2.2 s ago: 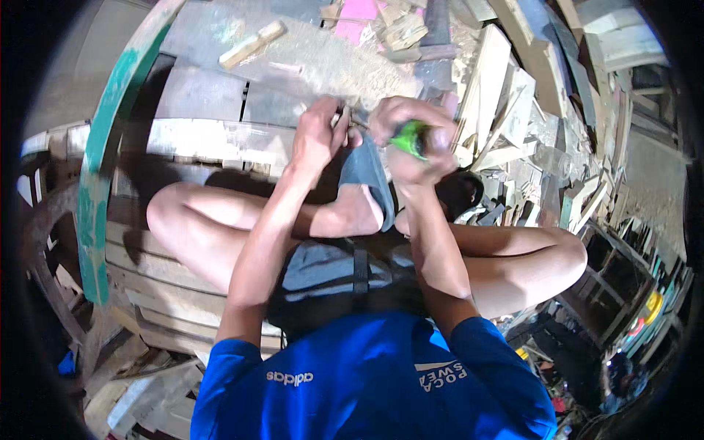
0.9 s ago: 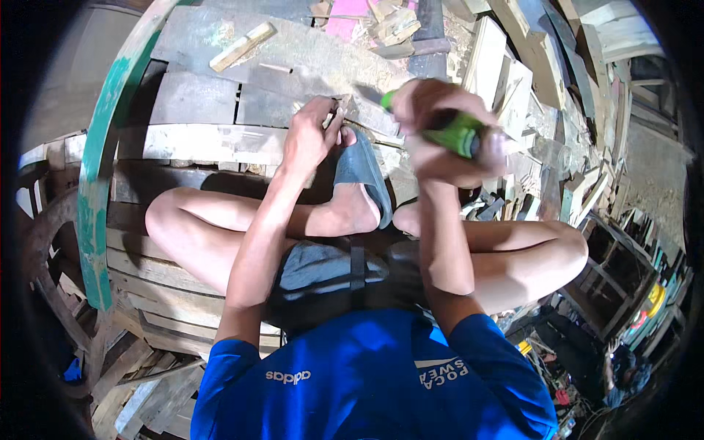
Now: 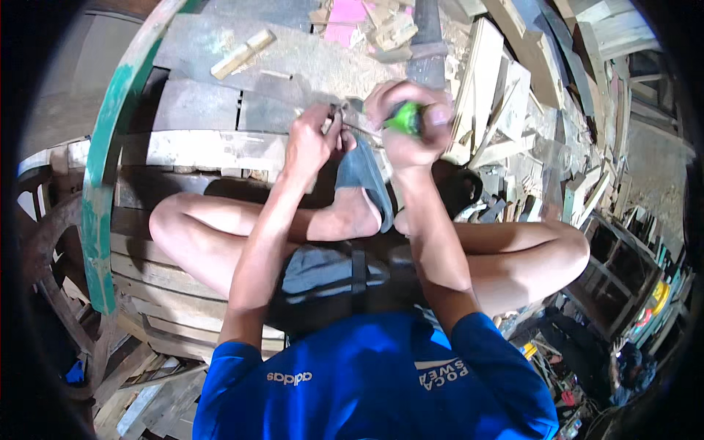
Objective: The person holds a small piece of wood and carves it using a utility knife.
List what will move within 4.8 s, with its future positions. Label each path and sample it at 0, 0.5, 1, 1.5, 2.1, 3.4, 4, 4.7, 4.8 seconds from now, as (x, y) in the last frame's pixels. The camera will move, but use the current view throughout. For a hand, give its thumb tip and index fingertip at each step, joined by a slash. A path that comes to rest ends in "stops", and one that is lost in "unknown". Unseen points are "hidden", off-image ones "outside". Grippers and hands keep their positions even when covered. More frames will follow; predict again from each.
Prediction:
green-handled carving knife: (403, 118) (428, 127) (384, 123) (423, 141) (408, 123) (393, 157) (397, 145) (399, 137) (415, 140)
right hand: (443, 115)/(383, 115) (479, 129)/(403, 111) (417, 119)/(377, 117) (471, 140)/(388, 129) (461, 125)/(394, 119) (441, 179)/(372, 143) (425, 151)/(372, 133) (423, 149)/(373, 127) (466, 164)/(396, 126)

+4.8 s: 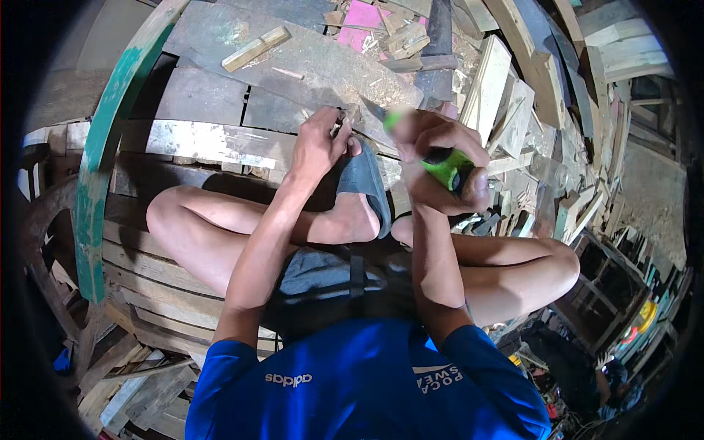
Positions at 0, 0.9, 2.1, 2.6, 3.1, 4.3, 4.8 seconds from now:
green-handled carving knife: (427, 152) (404, 146) (391, 144) (375, 158) (429, 133) (430, 137) (430, 106)
small wooden stick: (340, 121) (338, 121) (340, 119) (342, 120) (340, 110) (320, 106) (331, 109)
left hand: (350, 125)/(345, 116) (348, 122)/(339, 119) (348, 122)/(338, 122) (350, 123)/(339, 119) (326, 115)/(324, 110) (308, 108)/(306, 97) (325, 110)/(322, 103)
right hand: (475, 178)/(408, 137) (448, 167)/(396, 136) (420, 158)/(381, 136) (376, 172)/(362, 145) (480, 143)/(445, 126) (440, 138)/(441, 129) (425, 100)/(424, 89)

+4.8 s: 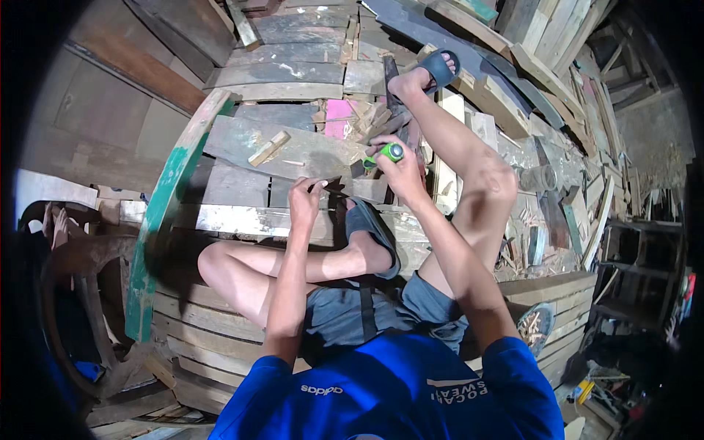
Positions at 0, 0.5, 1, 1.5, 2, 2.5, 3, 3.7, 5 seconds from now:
green-handled carving knife: (381, 156) (393, 154) (397, 152) (395, 155) (399, 147) (386, 157) (374, 160) (352, 154) (347, 158)
left hand: (322, 184)/(320, 180) (329, 181)/(331, 177) (320, 195)/(321, 188) (266, 148)/(257, 146) (367, 264)/(374, 241) (313, 181)/(315, 177) (318, 181)/(320, 178) (329, 184)/(329, 179) (332, 183)/(330, 177)
right hand: (375, 153)/(373, 146) (422, 141)/(399, 144) (415, 139)/(398, 146) (436, 133)/(414, 136) (430, 131)/(409, 137) (407, 144)/(382, 145) (407, 149)/(372, 161) (378, 145)/(348, 160) (363, 150)/(343, 161)

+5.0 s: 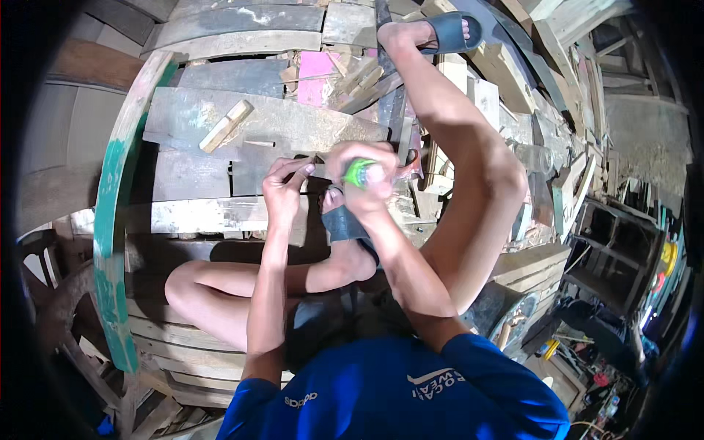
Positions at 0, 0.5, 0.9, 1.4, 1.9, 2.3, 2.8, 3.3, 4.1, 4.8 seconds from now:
green-handled carving knife: (356, 172) (389, 175) (397, 178) (352, 170) (372, 169) (387, 175) (368, 173) (372, 171) (387, 176) (384, 180)
left hand: (310, 168)/(308, 159) (307, 169)/(303, 169) (305, 169)/(301, 169) (305, 169)/(302, 168) (300, 170)/(299, 169) (301, 169)/(298, 169) (301, 167)/(300, 167) (299, 169)/(297, 168) (301, 170)/(300, 167) (306, 171)/(303, 166)
right hand: (391, 172)/(343, 166) (454, 186)/(371, 178) (458, 189)/(370, 180) (387, 171)/(340, 168) (409, 169)/(348, 170) (431, 179)/(358, 176) (396, 177)/(341, 171) (401, 168)/(344, 169) (424, 180)/(358, 173) (417, 189)/(353, 181)

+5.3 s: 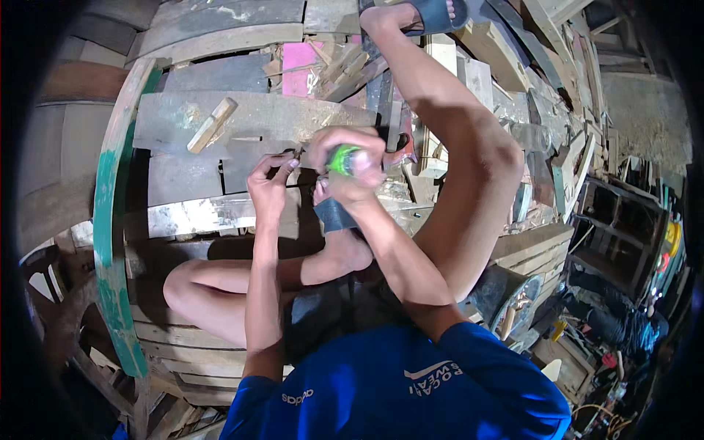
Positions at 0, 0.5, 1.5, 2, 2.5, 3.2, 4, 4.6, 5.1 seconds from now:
green-handled carving knife: (342, 159) (362, 170) (358, 169) (355, 155) (358, 162) (372, 158) (363, 150) (369, 146) (371, 153)
small wooden stick: (292, 158) (284, 160) (286, 161) (294, 158) (294, 157) (288, 157) (295, 157) (308, 159) (297, 156)
left hand: (293, 164)/(290, 161) (295, 163)/(293, 159) (294, 167)/(292, 161) (296, 167)/(297, 158) (297, 164)/(297, 159) (288, 162)/(289, 161) (292, 163)/(293, 157) (304, 169)/(305, 159) (300, 166)/(299, 158)
right hand: (365, 160)/(323, 161) (401, 178)/(336, 166) (385, 166)/(331, 168) (395, 152)/(338, 156) (392, 158)/(338, 161) (429, 159)/(350, 158) (407, 147)/(343, 152) (422, 138)/(359, 144) (417, 149)/(352, 155)

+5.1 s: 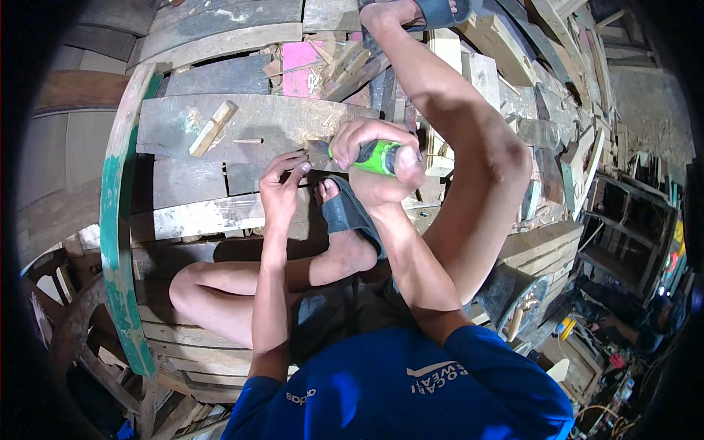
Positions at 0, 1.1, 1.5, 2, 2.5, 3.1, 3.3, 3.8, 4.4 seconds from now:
green-handled carving knife: (367, 155) (350, 162) (357, 162) (350, 171) (350, 159) (342, 169) (354, 179) (328, 171) (362, 177)
right hand: (412, 151)/(350, 157) (386, 174)/(328, 167) (392, 164)/(337, 166) (381, 173)/(331, 174) (373, 159)/(328, 163) (367, 177)/(324, 169) (392, 187)/(331, 180) (342, 171)/(318, 167) (388, 179)/(333, 171)

